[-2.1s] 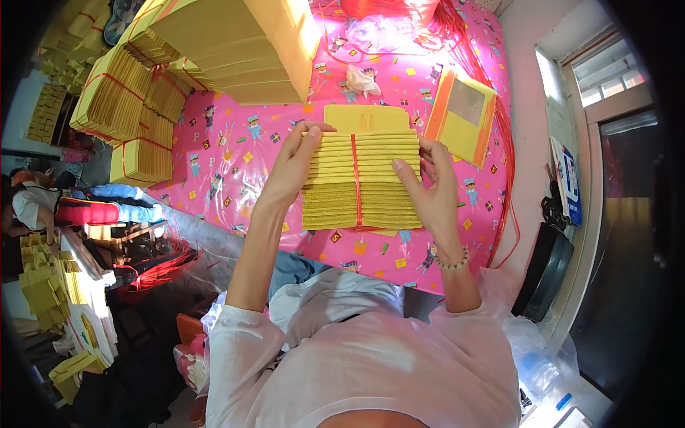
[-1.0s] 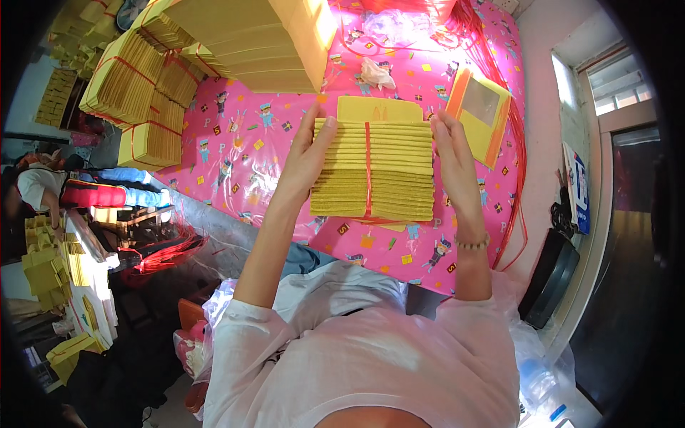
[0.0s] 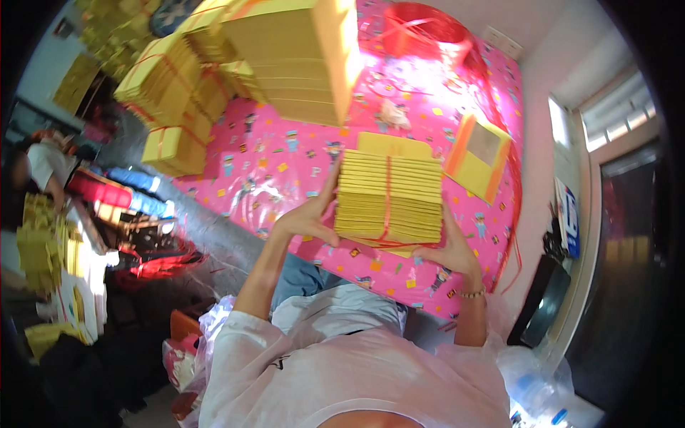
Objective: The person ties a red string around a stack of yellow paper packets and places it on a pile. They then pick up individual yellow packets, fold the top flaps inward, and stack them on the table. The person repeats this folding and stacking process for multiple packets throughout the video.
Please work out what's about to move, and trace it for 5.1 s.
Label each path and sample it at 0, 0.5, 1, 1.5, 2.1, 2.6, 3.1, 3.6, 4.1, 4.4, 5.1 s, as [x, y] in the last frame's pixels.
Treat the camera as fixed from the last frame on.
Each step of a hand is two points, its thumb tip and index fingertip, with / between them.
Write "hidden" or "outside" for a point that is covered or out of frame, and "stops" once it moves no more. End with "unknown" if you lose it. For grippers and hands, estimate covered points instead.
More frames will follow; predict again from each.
yellow paper bundle tied with red string: [389, 198] [381, 172] [207, 160] [143, 92] outside outside [190, 12] stops
thick stack of gold-foil yellow paper: [294, 41] [294, 41] [294, 41] [294, 41] [294, 41] [294, 41] [294, 41] [294, 41] [294, 41] [294, 41] [289, 22]
left hand: [336, 249]/[339, 159] [349, 219]/[322, 147] [188, 205]/[209, 173] [119, 140]/[151, 107] outside outside/[187, 8] [231, 48]/[249, 60] [244, 62]/[268, 75] [241, 56]/[266, 70] [243, 54]/[268, 69] [244, 42]/[266, 62]
right hand: [415, 257]/[438, 193] [420, 200]/[428, 170] [319, 177]/[310, 142] [359, 189]/[351, 167] [389, 203]/[385, 184] [398, 208]/[393, 193] [378, 171]/[375, 155] [350, 88]/[359, 71] [335, 85]/[349, 66] stops

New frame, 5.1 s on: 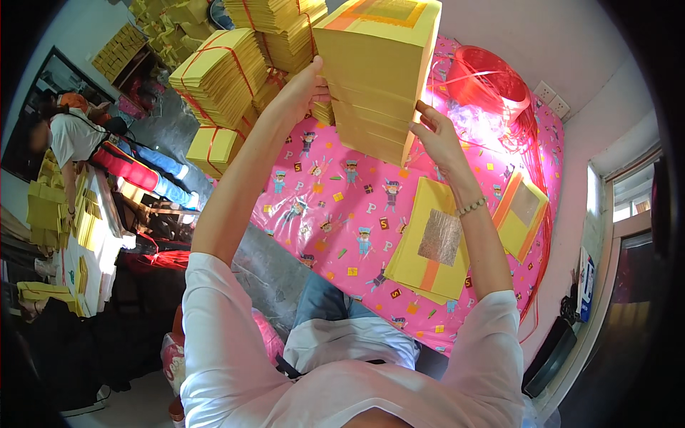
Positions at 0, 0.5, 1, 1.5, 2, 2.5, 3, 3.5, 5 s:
thick stack of gold-foil yellow paper: [376, 49] [380, 50] [382, 44] [378, 48] [381, 55] [328, 154] [346, 198] [360, 196] [365, 195]
left hand: [320, 57]/[335, 82] [311, 39]/[329, 65] [324, 24]/[340, 44] [316, 13]/[357, 42] [315, 22]/[354, 49] [260, 184]/[274, 158] [270, 219]/[303, 201] [282, 206]/[313, 198] [303, 251]/[302, 236]
right hand: [409, 123]/[416, 102] [419, 112]/[419, 100] [424, 102]/[414, 108] [449, 40]/[433, 77] [445, 38]/[427, 67] [401, 185]/[394, 168] [391, 223]/[387, 212] [403, 217]/[382, 207] [443, 291]/[464, 269]

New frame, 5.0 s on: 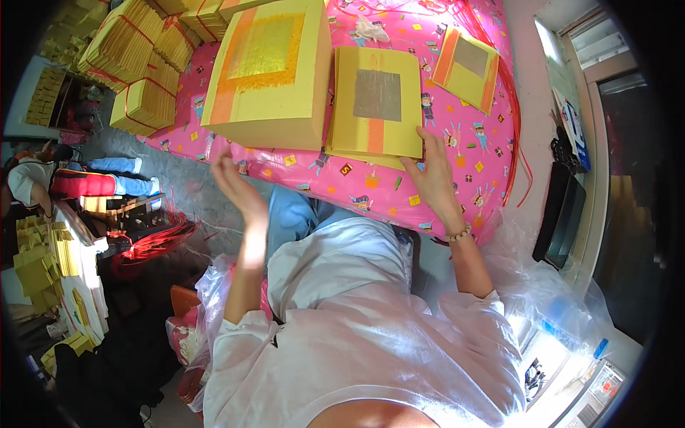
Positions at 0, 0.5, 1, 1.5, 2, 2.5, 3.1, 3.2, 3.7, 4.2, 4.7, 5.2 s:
left hand: [231, 157]/[229, 146] [361, 155]/[366, 138] [362, 150]/[363, 134] [364, 150]/[363, 135] [364, 150]/[364, 135] [363, 151]/[364, 136] [371, 140]/[370, 133] [369, 136]/[370, 127] [360, 141]/[383, 121] [376, 156]/[384, 128] stops
right hand: [405, 160]/[421, 130] [408, 157]/[420, 132] [408, 152]/[418, 139] [409, 154]/[415, 142] [410, 152]/[412, 145] [409, 149]/[412, 145] [417, 129]/[430, 118] [425, 138]/[435, 120] [417, 150]/[417, 118] [415, 143]/[417, 119] [415, 139]/[423, 121] [423, 161]/[432, 138]

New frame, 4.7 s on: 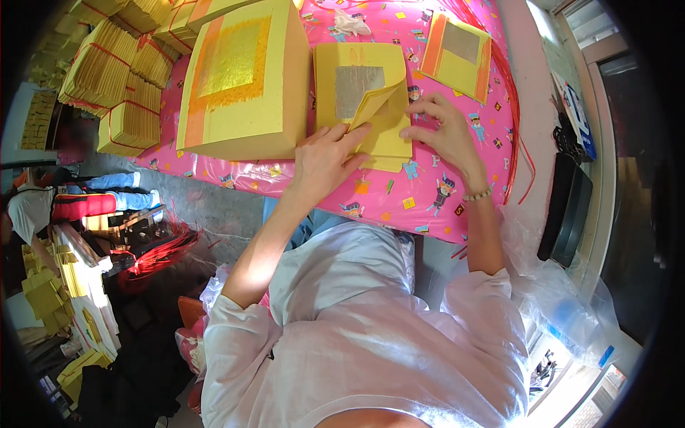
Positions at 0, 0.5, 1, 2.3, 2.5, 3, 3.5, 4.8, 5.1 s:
right hand: [406, 137]/[413, 116] [416, 160]/[424, 134] [414, 162]/[421, 144] [405, 156]/[414, 150] [393, 162]/[405, 148] [391, 159]/[407, 146] [401, 163]/[414, 143] [416, 149]/[413, 130] [410, 134]/[405, 126]

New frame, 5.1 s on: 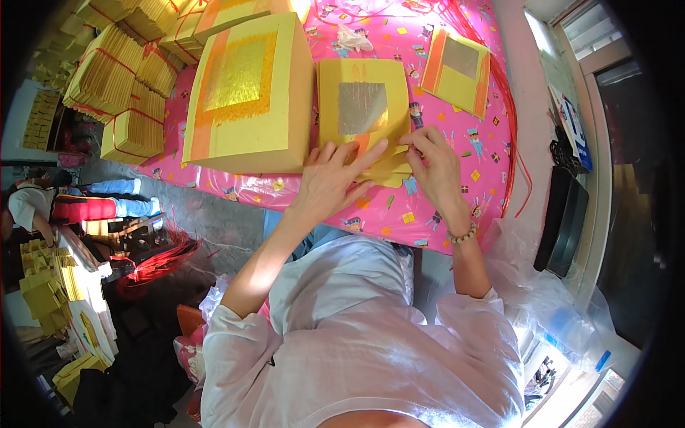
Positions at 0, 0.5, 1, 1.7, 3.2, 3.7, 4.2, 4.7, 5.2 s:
thin bunch of silver-foil yellow sheets: [364, 109] [364, 95] [396, 99] [393, 118] [386, 120] [384, 112] [388, 119] [388, 122] [396, 136]
left hand: [372, 184]/[379, 140] [350, 149]/[358, 120] [343, 138]/[341, 124] [352, 142]/[332, 122] [368, 128]/[365, 105] [376, 116]/[373, 95] [381, 113]/[379, 90] [380, 126]/[372, 94] [385, 140]/[377, 106]
right hand: [411, 150]/[406, 142] [401, 119]/[403, 98] [467, 69]/[440, 58] [472, 84]/[435, 83] [392, 140]/[400, 101] [397, 125]/[397, 101] [400, 122]/[397, 102] [400, 136]/[394, 120] [405, 147]/[396, 129]

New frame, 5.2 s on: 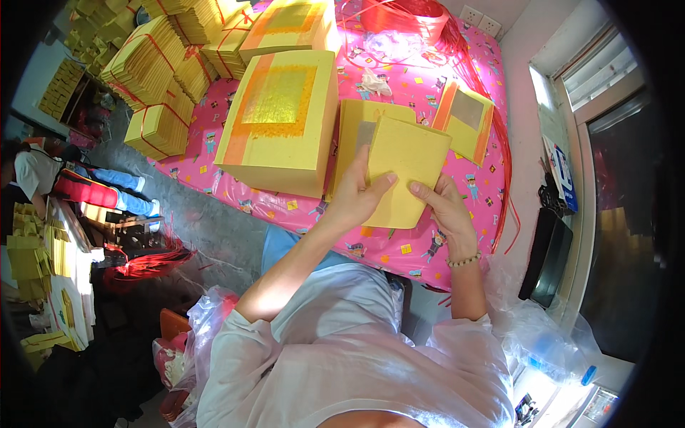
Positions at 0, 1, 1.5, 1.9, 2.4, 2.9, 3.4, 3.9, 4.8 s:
thin bunch of silver-foil yellow sheets: [405, 173] [389, 186] [381, 183] [384, 180] [390, 176] [376, 165] [372, 213] [373, 230] [458, 185]
left hand: [395, 176]/[392, 146] [381, 185]/[381, 156] [375, 177]/[378, 156] [378, 172]/[381, 156] [383, 169]/[385, 152] [367, 167]/[365, 142] [364, 208]/[367, 181] [366, 225]/[372, 200] [363, 203]/[372, 180]
right hand: [411, 183]/[404, 168] [423, 164]/[414, 160] [412, 175]/[403, 180] [409, 188]/[400, 193] [408, 199]/[398, 199] [400, 213]/[394, 214] [401, 219]/[400, 223] [412, 219]/[407, 217] [478, 204]/[497, 196]

